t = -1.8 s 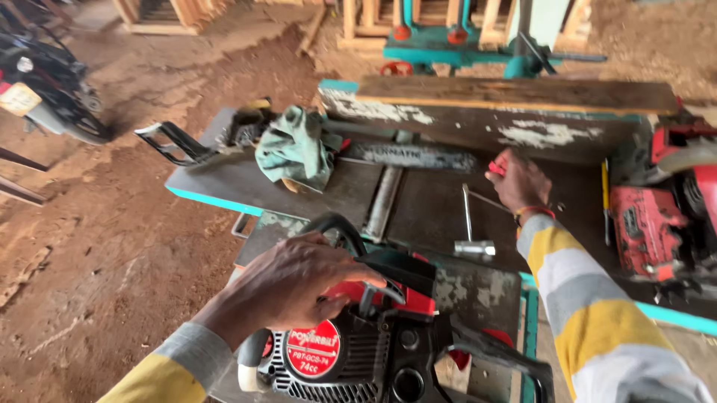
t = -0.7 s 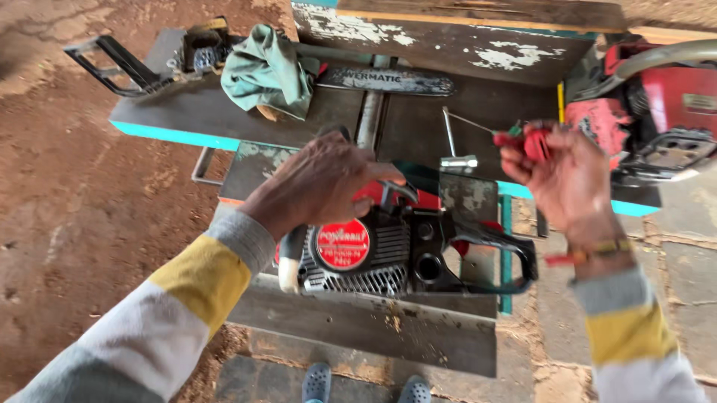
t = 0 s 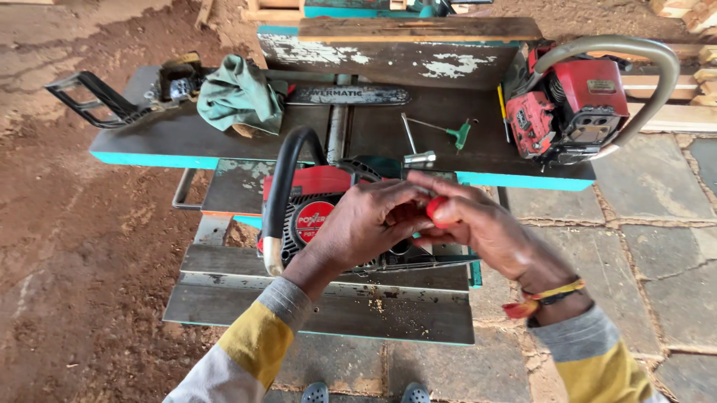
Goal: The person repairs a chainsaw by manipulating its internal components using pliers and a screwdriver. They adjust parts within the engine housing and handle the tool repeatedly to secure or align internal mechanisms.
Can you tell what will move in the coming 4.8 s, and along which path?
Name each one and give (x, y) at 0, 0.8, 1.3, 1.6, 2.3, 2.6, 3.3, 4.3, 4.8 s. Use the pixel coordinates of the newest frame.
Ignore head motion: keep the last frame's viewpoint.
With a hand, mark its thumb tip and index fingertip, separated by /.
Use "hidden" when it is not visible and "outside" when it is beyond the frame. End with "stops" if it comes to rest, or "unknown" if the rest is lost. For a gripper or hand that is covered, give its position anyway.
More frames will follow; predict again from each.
red fuel cap with retainer: (438, 209) (445, 220) (421, 235) (427, 239) hidden hidden (422, 236) (393, 237) (395, 236)
left hand: (424, 223)/(424, 206) (384, 199)/(380, 184) (394, 255)/(393, 220) (393, 250)/(394, 228) (390, 248)/(364, 247) (388, 251)/(362, 250) (349, 202)/(356, 208) (354, 210)/(358, 214) (356, 213)/(358, 215)
right hand: (441, 210)/(412, 179) (445, 224)/(435, 225) (414, 241)/(406, 229) (403, 241)/(401, 219) (405, 235)/(404, 232) (403, 241)/(408, 238) (416, 261)/(399, 225) (378, 255)/(391, 240) (399, 254)/(429, 242)

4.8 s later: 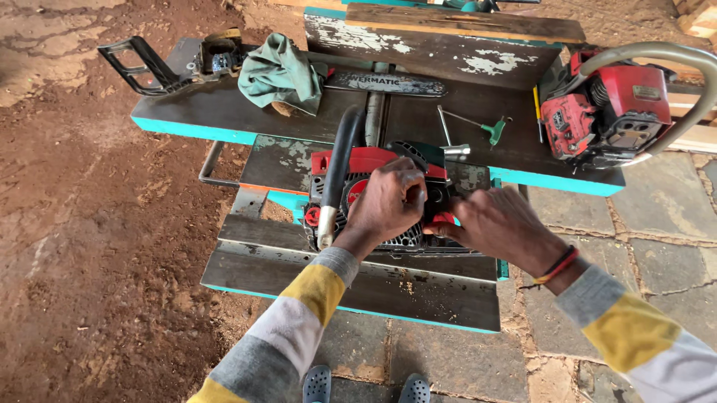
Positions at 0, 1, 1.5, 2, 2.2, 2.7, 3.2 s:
silver T-shaped socket wrench screwdriver: (450, 140) (450, 140) (450, 140) (456, 141) (450, 138) (527, 175) (493, 264)
left hand: (415, 192)/(418, 194) (419, 190)/(420, 191) (420, 189)/(420, 191) (431, 197)/(426, 198) (430, 197)/(426, 194) (443, 222)/(446, 202) (449, 235)/(462, 210)
right hand: (449, 237)/(479, 228) (448, 205)/(463, 199) (447, 245)/(445, 213) (476, 146)/(475, 145) (454, 157)/(451, 138) (530, 175)/(526, 168) (500, 266)/(487, 250)

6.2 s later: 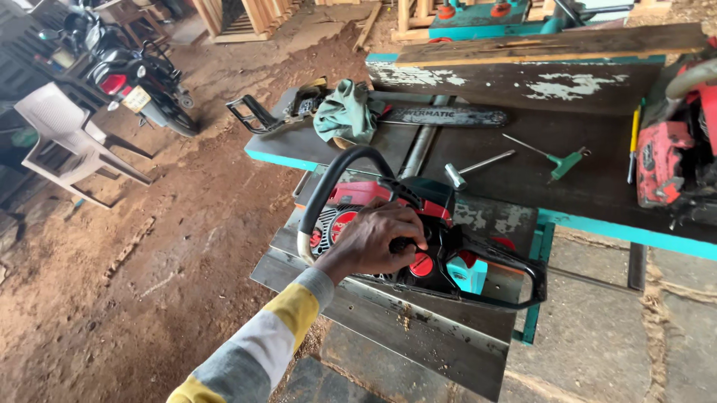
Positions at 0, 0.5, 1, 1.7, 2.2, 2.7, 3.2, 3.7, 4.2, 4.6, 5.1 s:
red fuel cap with retainer: (420, 265) (420, 265) (420, 265) (419, 252) (423, 254) (427, 256) (425, 256) (414, 225) (432, 264) (430, 265) (442, 254)
red-handled needle-nose pliers: hidden hidden (476, 197) (581, 200) (534, 214) (560, 216) (561, 213) (584, 197) (564, 239) (569, 230) (565, 226)
left hand: (411, 252)/(416, 247) (419, 275)/(430, 252) (445, 173)/(458, 169) (426, 251)/(415, 239) (437, 251)/(423, 267) (438, 244)/(428, 230) (423, 274)/(441, 254) (418, 244)/(416, 215) (407, 272)/(421, 262) (422, 277)/(426, 257) (415, 286)/(439, 268)

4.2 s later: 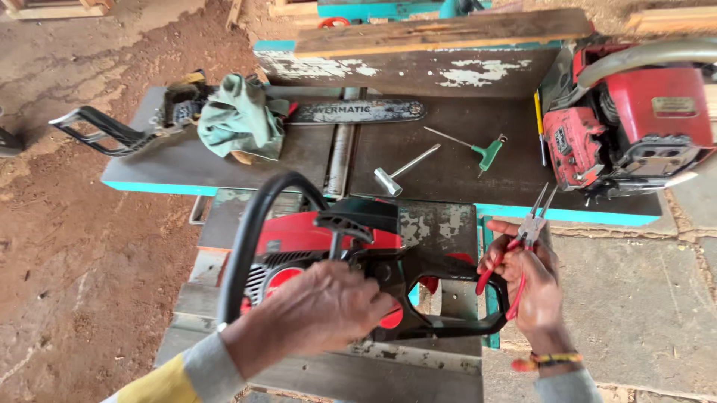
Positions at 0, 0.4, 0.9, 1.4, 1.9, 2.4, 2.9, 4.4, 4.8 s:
red fuel cap with retainer: (390, 315) (395, 314) (405, 292) (415, 272) (423, 255) (395, 280) (367, 305) (465, 93) (465, 93)
left hand: (360, 331)/(375, 312) (382, 337)/(382, 311) (378, 360)/(404, 329) (399, 343)/(389, 315) (432, 286)/(429, 259) (371, 327)/(374, 315) (399, 338)/(388, 339) (425, 328)/(403, 346) (378, 365)/(361, 346)

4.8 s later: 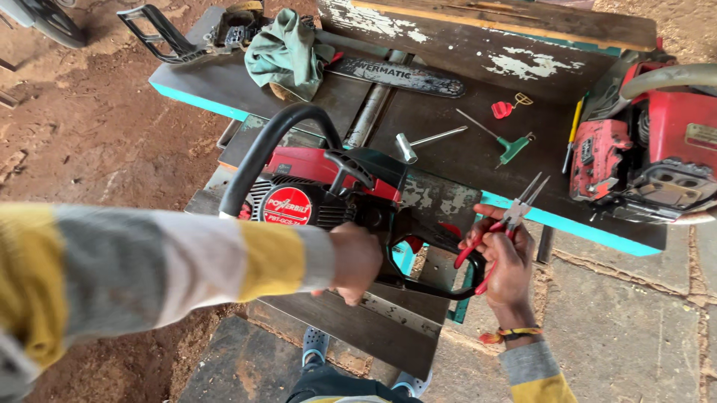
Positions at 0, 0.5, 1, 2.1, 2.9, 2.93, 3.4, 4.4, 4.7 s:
red-handled needle-nose pliers: (507, 223) (507, 228) (505, 323) (372, 326) (389, 334) (391, 337) (377, 345) (369, 275) (343, 245)
left hand: (352, 298)/(342, 281) (335, 286)/(353, 237) (338, 289)/(340, 247) (349, 279)/(338, 253) (344, 279)/(337, 234) (345, 273)/(336, 231) (339, 247)/(338, 224) (345, 153)/(365, 157) (314, 156)/(342, 149)
right hand: (489, 237)/(474, 211) (491, 237)/(484, 210) (496, 320)/(488, 293) (361, 366)/(345, 335) (376, 382)/(358, 335) (375, 381)/(358, 336) (349, 375)/(380, 346) (354, 299)/(393, 314) (376, 255)/(394, 286)

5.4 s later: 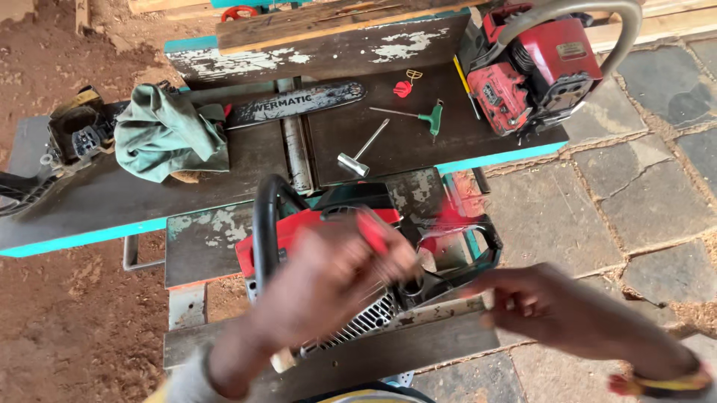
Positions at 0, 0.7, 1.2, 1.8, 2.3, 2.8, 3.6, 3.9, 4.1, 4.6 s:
red-handled needle-nose pliers: (403, 249) (345, 203) (341, 212) (349, 210) (353, 207) (350, 212) (353, 234) (379, 289) (404, 322) (432, 305)
left hand: (393, 266)/(397, 257) (317, 198)/(323, 203) (322, 197)/(323, 203) (325, 196)/(329, 198) (329, 197)/(332, 200) (327, 197)/(330, 199) (336, 241)/(306, 281) (383, 297)/(357, 341) (431, 332)/(406, 330) (462, 322)/(451, 298)
right hand: (485, 316)/(463, 286) (457, 304)/(433, 285) (450, 285)/(446, 282) (436, 280)/(446, 277) (424, 274)/(431, 269) (425, 280)/(429, 269) (444, 276)/(416, 281) (443, 276)/(420, 286) (446, 267)/(426, 280) (440, 273)/(447, 263)

